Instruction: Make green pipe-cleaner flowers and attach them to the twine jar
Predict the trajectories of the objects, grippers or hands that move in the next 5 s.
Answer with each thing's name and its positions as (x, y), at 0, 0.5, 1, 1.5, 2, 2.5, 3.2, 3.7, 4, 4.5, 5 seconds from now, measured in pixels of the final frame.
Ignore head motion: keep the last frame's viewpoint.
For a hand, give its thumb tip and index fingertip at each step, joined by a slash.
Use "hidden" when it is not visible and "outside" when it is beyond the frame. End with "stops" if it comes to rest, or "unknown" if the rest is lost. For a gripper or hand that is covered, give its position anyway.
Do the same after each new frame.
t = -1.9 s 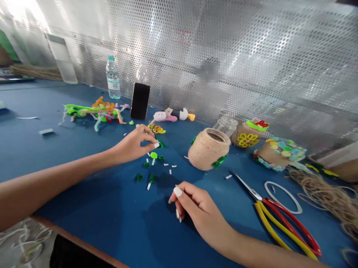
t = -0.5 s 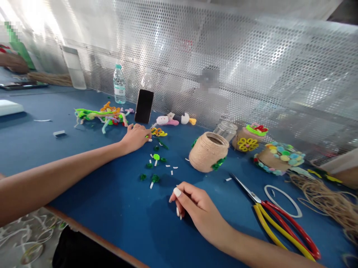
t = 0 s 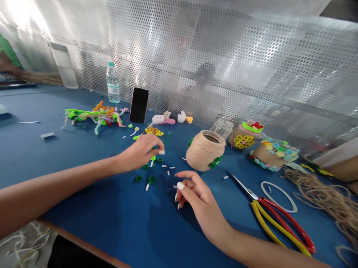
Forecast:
dark green pipe cleaner: (156, 150) (189, 180) (182, 179) (182, 179) (180, 181) (178, 180) (179, 181) (179, 181) (178, 182) (178, 184) (177, 186)
left hand: (162, 148)/(161, 151) (173, 191)/(170, 197) (175, 177)/(181, 175) (172, 176)/(176, 181) (171, 176)/(174, 182) (175, 184)/(181, 179) (170, 179)/(177, 180) (174, 178)/(179, 180) (176, 187)/(187, 183) (176, 186)/(188, 187) (175, 187)/(180, 186)
right hand: (179, 182)/(176, 177) (181, 177)/(180, 183) (186, 178)/(185, 184) (185, 181)/(184, 186) (185, 184)/(183, 191) (188, 183)/(186, 186) (188, 184)/(184, 186) (188, 186)/(183, 185) (190, 184)/(186, 183) (191, 188)/(185, 186) (188, 189)/(182, 189)

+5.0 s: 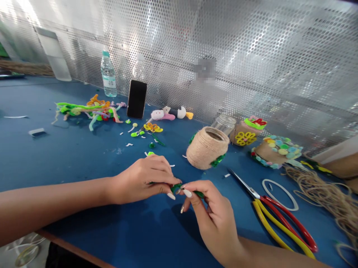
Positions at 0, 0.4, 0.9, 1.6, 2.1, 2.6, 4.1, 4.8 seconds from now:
left hand: (176, 190)/(181, 188) (175, 185)/(178, 185) (174, 186)/(178, 186) (176, 191)/(178, 189) (175, 186)/(184, 188) (175, 188)/(183, 189) (175, 188)/(179, 191) (175, 191)/(178, 196)

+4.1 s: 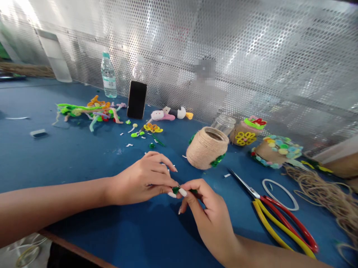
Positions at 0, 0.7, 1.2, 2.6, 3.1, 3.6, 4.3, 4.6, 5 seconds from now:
left hand: (174, 188)/(178, 190) (174, 191)/(178, 196) (176, 193)/(180, 191) (174, 190)/(178, 193) (174, 190)/(176, 195) (174, 191)/(176, 197) (175, 189)/(187, 187) (177, 200)/(183, 194) (175, 197)/(179, 194)
right hand: (185, 188)/(181, 195) (183, 194)/(179, 196) (186, 197)/(177, 197) (189, 193)/(182, 190) (188, 199)/(182, 198) (188, 199)/(180, 198) (188, 191)/(182, 196) (187, 193)/(182, 202) (188, 203)/(179, 203)

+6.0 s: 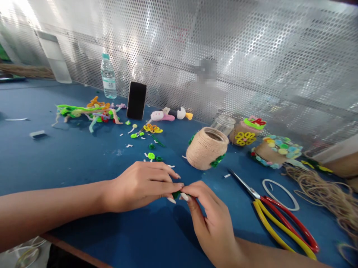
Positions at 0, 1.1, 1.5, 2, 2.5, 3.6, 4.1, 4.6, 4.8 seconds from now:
dark green pipe cleaner: (177, 194) (178, 192) (175, 196) (176, 193) (178, 183) (179, 181) hidden hidden hidden
left hand: (174, 192)/(184, 192) (175, 193)/(179, 191) (176, 203)/(176, 193) (171, 190)/(174, 193) (171, 177)/(179, 182) (171, 175)/(178, 179) (173, 185)/(167, 188) (173, 191)/(171, 186) (155, 161)/(159, 164)
right hand: (189, 195)/(180, 197) (187, 196)/(183, 204) (184, 197)/(180, 208) (183, 197)/(181, 210) (179, 185)/(178, 198) (179, 181)/(177, 192) (183, 180)/(178, 198) (180, 188)/(179, 206) (178, 189)/(163, 186)

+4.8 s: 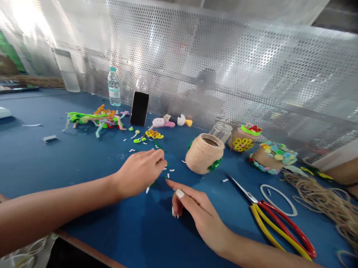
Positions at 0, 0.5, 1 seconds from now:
left hand: (157, 164)/(160, 167) (143, 147)/(145, 148) (153, 143)/(161, 144)

